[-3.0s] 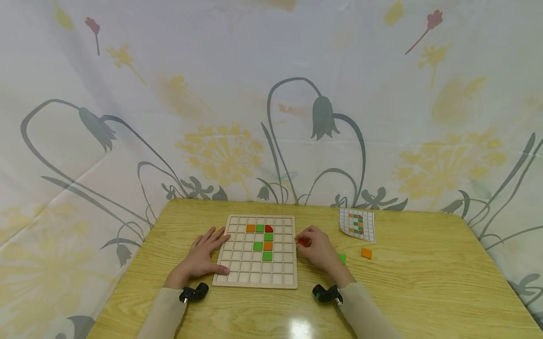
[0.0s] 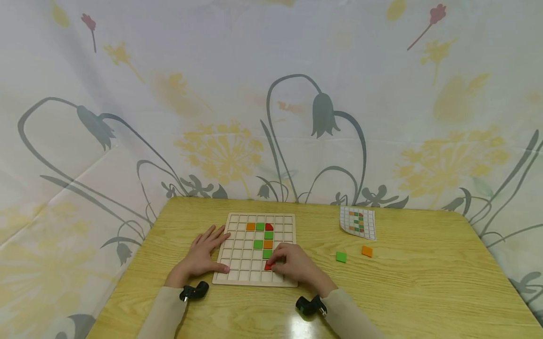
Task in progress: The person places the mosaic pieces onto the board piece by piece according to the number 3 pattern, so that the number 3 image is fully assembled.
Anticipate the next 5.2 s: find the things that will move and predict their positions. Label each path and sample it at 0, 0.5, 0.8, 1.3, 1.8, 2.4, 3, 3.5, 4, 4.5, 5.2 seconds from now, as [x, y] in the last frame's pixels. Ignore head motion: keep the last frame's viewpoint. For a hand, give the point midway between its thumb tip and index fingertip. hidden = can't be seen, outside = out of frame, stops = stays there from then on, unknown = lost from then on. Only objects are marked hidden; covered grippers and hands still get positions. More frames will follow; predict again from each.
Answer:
right hand: [271, 265] [270, 265] [268, 265] [268, 263] [269, 263] [271, 261] [281, 253] [299, 249] [327, 249] [338, 253] [339, 258]

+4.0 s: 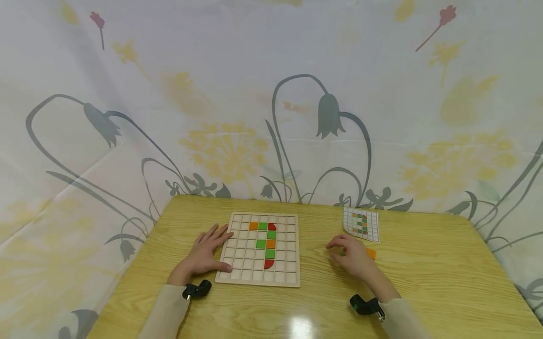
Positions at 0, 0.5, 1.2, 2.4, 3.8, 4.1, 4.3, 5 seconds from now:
green square mosaic tile: [344, 258] [343, 258] [344, 259] [340, 259] [293, 257] [282, 257] [275, 259] [261, 265]
right hand: [329, 251] [341, 255] [342, 260] [337, 258] [291, 257] [279, 258] [273, 260] [261, 265]

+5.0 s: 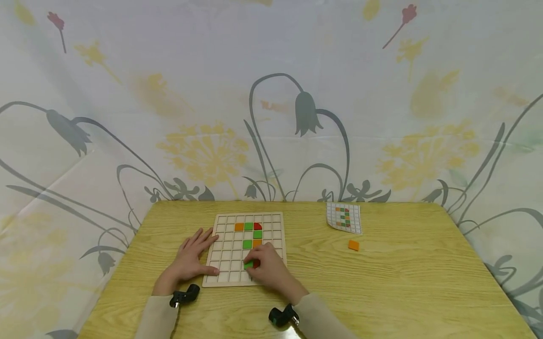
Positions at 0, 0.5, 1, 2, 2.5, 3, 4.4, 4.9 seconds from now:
right hand: [248, 265] [250, 264] [252, 264] [252, 265] [251, 264] [252, 260] [338, 241] [353, 239]

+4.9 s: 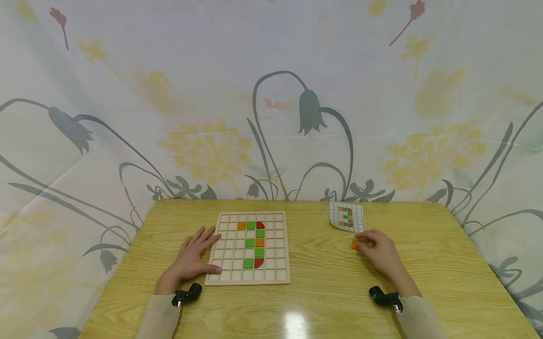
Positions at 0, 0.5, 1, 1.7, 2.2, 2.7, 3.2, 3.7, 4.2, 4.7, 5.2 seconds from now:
orange square mosaic tile: [356, 245] [356, 245] [356, 245] [356, 245] [359, 245] [352, 247] [330, 248] [305, 250] [274, 255] [249, 258] [240, 263]
right hand: [356, 239] [356, 242] [356, 243] [356, 244] [357, 244] [351, 248] [330, 249] [306, 251] [275, 257] [251, 259] [241, 262]

